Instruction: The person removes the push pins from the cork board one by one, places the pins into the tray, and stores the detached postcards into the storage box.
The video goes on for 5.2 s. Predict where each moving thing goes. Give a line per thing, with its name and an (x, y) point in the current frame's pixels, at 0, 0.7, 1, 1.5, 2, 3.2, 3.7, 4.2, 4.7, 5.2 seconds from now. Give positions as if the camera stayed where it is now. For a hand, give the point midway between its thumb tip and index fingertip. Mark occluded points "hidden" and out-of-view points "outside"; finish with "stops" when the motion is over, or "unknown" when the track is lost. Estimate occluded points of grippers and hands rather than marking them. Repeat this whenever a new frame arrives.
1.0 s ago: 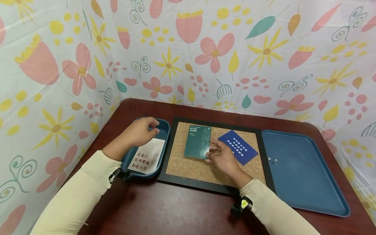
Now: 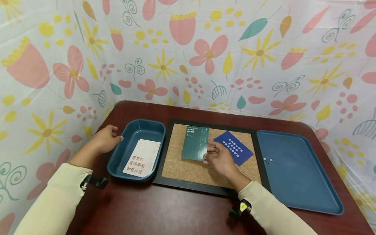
green postcard: (195, 143) (196, 143) (196, 143) (194, 143) (192, 141) (180, 144) (176, 144) (170, 146) (166, 147) (161, 146)
left hand: (125, 133) (128, 140) stops
right hand: (212, 148) (213, 148) (214, 148) (211, 147) (209, 146) (197, 149) (193, 150) (188, 150) (183, 151) (178, 151)

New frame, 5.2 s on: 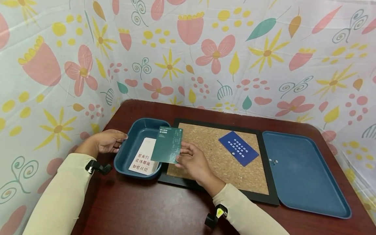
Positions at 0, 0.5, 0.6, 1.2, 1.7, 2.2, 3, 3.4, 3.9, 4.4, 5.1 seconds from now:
green postcard: (167, 145) (162, 146) (161, 146) (154, 148) (154, 154) (148, 157) stops
left hand: (135, 139) (136, 139) (136, 139) (135, 140) (136, 139) (136, 139) (135, 139) (132, 138) (138, 128) (176, 133) (204, 150)
right hand: (184, 150) (178, 151) (177, 151) (171, 152) (168, 153) (169, 156) (173, 157) (174, 157) (183, 154) (199, 154) (223, 154)

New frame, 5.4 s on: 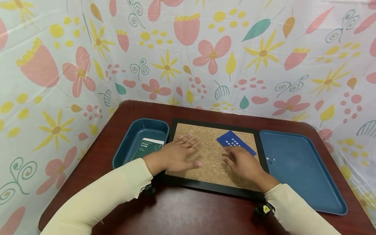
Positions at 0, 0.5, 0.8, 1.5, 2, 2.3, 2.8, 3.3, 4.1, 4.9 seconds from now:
left hand: (209, 153) (220, 156) (224, 157) (233, 154) stops
right hand: (229, 153) (236, 152) (239, 152) (238, 151) (237, 152) (237, 153) (237, 153) (236, 154) (236, 152) (240, 151)

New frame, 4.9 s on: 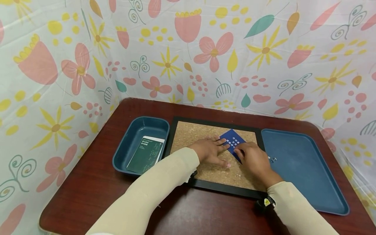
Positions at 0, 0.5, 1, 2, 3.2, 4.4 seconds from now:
right hand: (241, 150) (246, 150) (252, 152) (263, 153) (274, 156) (276, 157)

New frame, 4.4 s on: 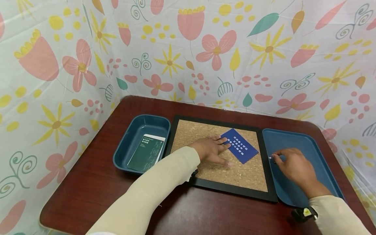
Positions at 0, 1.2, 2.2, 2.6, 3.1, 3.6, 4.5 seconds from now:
right hand: (278, 157) (259, 149) (257, 147) (252, 153) (251, 153) (253, 152) (254, 153)

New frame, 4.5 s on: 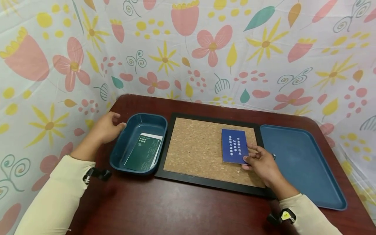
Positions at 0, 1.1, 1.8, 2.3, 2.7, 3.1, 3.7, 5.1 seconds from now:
blue postcard with white text: (235, 146) (233, 144) (228, 145) (224, 144) (221, 144) (215, 144) (211, 145) (199, 145)
left hand: (129, 120) (131, 135) stops
right hand: (252, 150) (250, 149) (246, 149) (242, 149) (238, 149) (233, 150) (228, 150) (216, 151)

